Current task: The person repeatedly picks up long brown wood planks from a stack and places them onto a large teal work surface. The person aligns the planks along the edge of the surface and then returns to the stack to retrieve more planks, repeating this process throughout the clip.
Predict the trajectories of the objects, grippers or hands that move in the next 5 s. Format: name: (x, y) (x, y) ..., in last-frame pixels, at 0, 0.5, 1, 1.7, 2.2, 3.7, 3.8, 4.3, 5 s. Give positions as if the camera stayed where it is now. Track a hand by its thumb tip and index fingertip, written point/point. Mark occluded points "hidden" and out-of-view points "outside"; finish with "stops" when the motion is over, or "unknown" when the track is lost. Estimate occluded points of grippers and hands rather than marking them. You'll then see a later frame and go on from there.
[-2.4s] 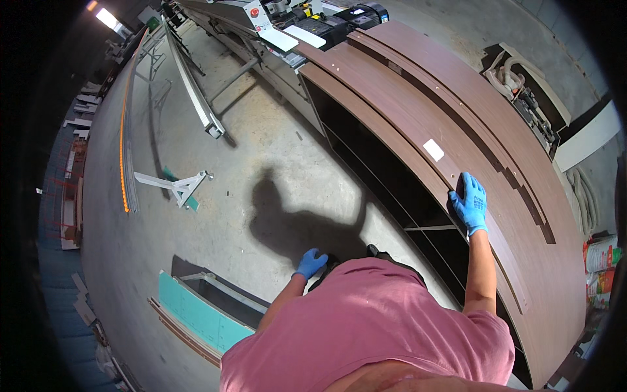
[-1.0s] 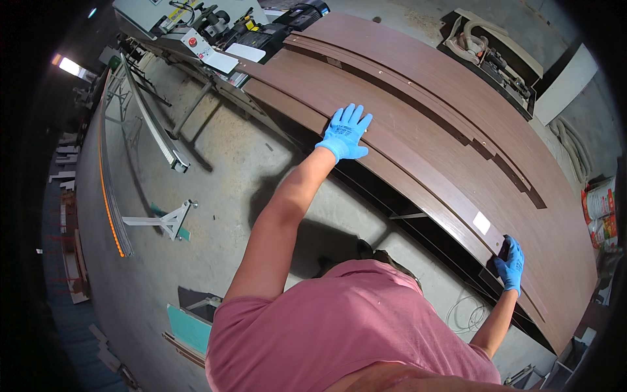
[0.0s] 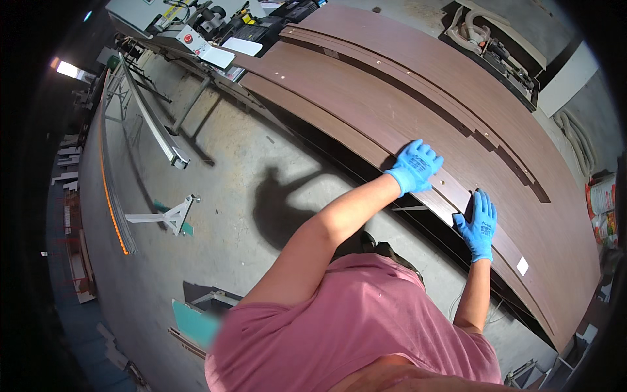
long brown wood plank: (431, 178) (443, 195) (464, 233) (454, 241) (348, 243) (257, 391) outside outside (287, 385)
left hand: (428, 186)/(437, 161) (388, 165)/(397, 129) (414, 211)/(415, 181) (379, 209)/(385, 182) (286, 234)/(267, 215) outside outside (365, 381)/(367, 390) (354, 371)/(347, 382)
right hand: (458, 215)/(478, 193) (491, 254)/(505, 232) (519, 282)/(515, 284) (543, 292)/(536, 271) (567, 194)/(555, 183) (218, 377)/(220, 377) (227, 386)/(231, 385) (271, 373)/(275, 369) (284, 361)/(286, 356)

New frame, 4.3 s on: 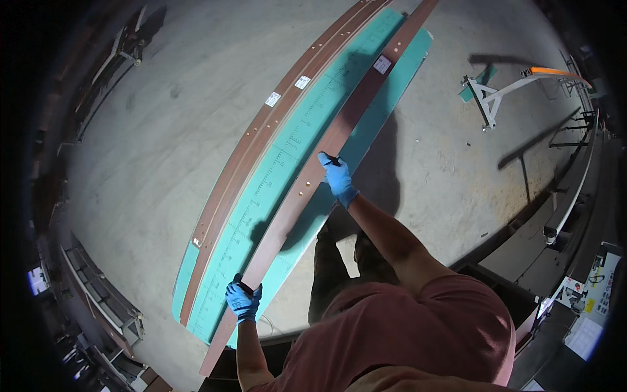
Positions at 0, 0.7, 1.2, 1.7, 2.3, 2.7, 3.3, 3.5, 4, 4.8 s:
long brown wood plank: (306, 186) (287, 168) (273, 174) (273, 169) (274, 159) (497, 282) stops
long brown wood plank: hidden hidden hidden hidden hidden hidden (510, 352) (510, 352) (504, 355) (476, 372)
left hand: (259, 284)/(240, 279) (256, 242)/(240, 226) (250, 235)/(232, 232) (244, 231)/(228, 231) (241, 234)/(225, 233) (275, 228)/(264, 225) (360, 238)/(354, 238) (393, 250)/(387, 245) (408, 252)/(402, 251) (391, 242)/(383, 237)
right hand: (320, 154)/(318, 157) (300, 145)/(304, 147) (293, 141)/(297, 148) (293, 141)/(298, 144) (302, 159)/(305, 162) (366, 237)/(368, 242) (451, 296)/(451, 295) (489, 335)/(496, 338) (479, 361)/(479, 366) (442, 383)/(445, 389)

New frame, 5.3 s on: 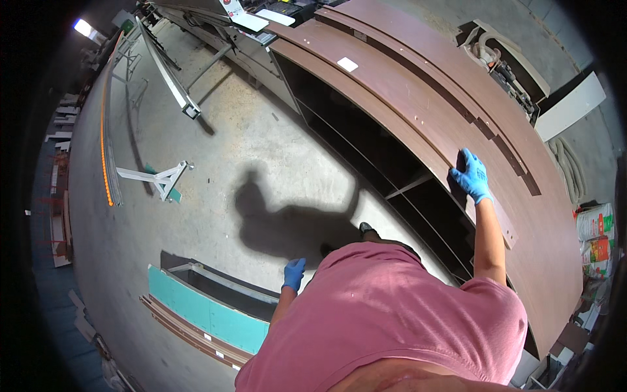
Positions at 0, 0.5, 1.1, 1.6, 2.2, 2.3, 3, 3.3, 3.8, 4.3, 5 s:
long brown wood plank: (411, 115) (402, 109) (445, 150) (464, 159) (467, 152) (419, 167) (232, 352) (218, 353) (213, 340) stops
left hand: (305, 258)/(304, 260) (315, 249)/(312, 253) (420, 138)/(421, 103) (426, 138)/(438, 108) (380, 194)/(375, 147) (353, 227)/(333, 187) (296, 366)/(278, 372) (275, 364)/(265, 372) (249, 345)/(246, 354) (236, 338)/(234, 349) (243, 340)/(235, 348)
right hand: (453, 170)/(462, 149) (418, 135)/(426, 116) (497, 220)/(503, 202) (495, 214)/(504, 214) (520, 133)/(540, 128) (481, 87)/(492, 82) (209, 316)/(210, 312) (215, 338)/(214, 333) (219, 330)/(219, 328) (209, 324)/(208, 320) (212, 328)/(213, 324)

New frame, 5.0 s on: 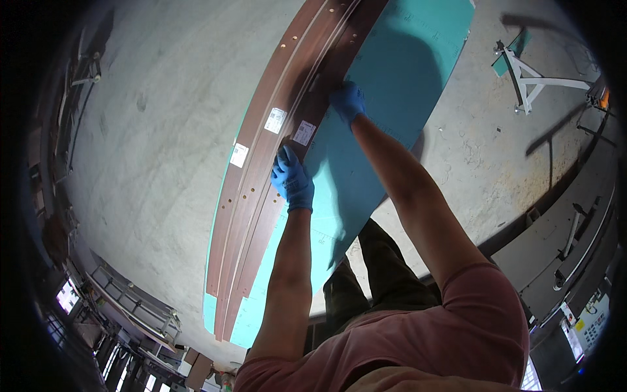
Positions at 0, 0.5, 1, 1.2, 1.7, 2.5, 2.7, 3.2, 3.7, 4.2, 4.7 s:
long brown wood plank: (319, 96) (316, 99) (432, 89) stops
left hand: (302, 164)/(284, 145) (298, 160)/(280, 142) (310, 180)/(295, 161) (311, 221)/(303, 204) (312, 273)/(310, 267) (412, 315)/(411, 306) (417, 321)/(418, 311) (426, 299)/(421, 291) (434, 306)/(432, 296) (430, 308)/(427, 298) (429, 315)/(428, 306)
right hand: (333, 91)/(336, 87) (328, 89)/(336, 87) (353, 151)/(359, 133) (378, 229)/(380, 218) (393, 305)/(395, 301) (453, 377)/(455, 381) (451, 375)/(449, 378) stops

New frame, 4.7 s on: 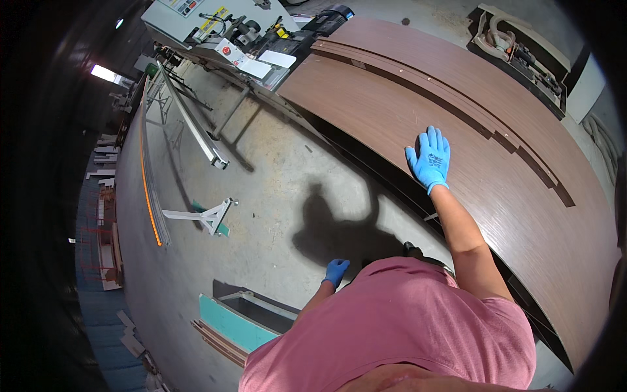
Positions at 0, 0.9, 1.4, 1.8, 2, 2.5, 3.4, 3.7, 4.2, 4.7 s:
long brown wood plank: hidden hidden (275, 61) (275, 61) (275, 61) (275, 61) (307, 61) (351, 60) (367, 97) (381, 107)
left hand: (349, 260)/(347, 261) (360, 252)/(357, 253) (363, 253)/(360, 254) (356, 246)/(353, 247) (351, 236)/(347, 236) (341, 226)/(339, 228) (323, 221)/(322, 223) (324, 181)/(324, 185) (317, 115)/(324, 117) (315, 119)/(319, 122)

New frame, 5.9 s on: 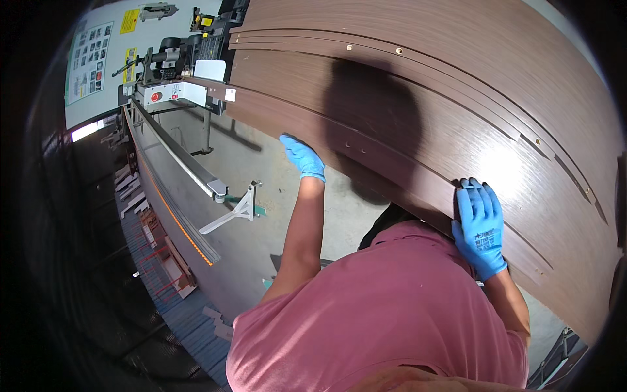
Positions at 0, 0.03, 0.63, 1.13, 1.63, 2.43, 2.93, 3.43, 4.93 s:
long brown wood plank: (348, 145) (351, 146) (383, 182) (426, 220) (457, 231) (479, 276) (477, 247) (499, 262) (438, 289)
left hand: (282, 135)/(289, 126) (282, 135)/(288, 127) (306, 134)/(285, 118) (331, 142)/(345, 109) (365, 155)/(376, 126) (453, 199)/(459, 188) (500, 227)/(508, 219) (477, 212)/(497, 169) (418, 267)/(426, 244)
right hand: (461, 218)/(462, 187) (464, 220)/(466, 189) (510, 255)/(522, 225) (540, 274)/(551, 248) (556, 289)/(569, 265) (505, 253)/(529, 231) (528, 263)/(546, 243) (556, 283)/(571, 260) (584, 312)/(595, 303)

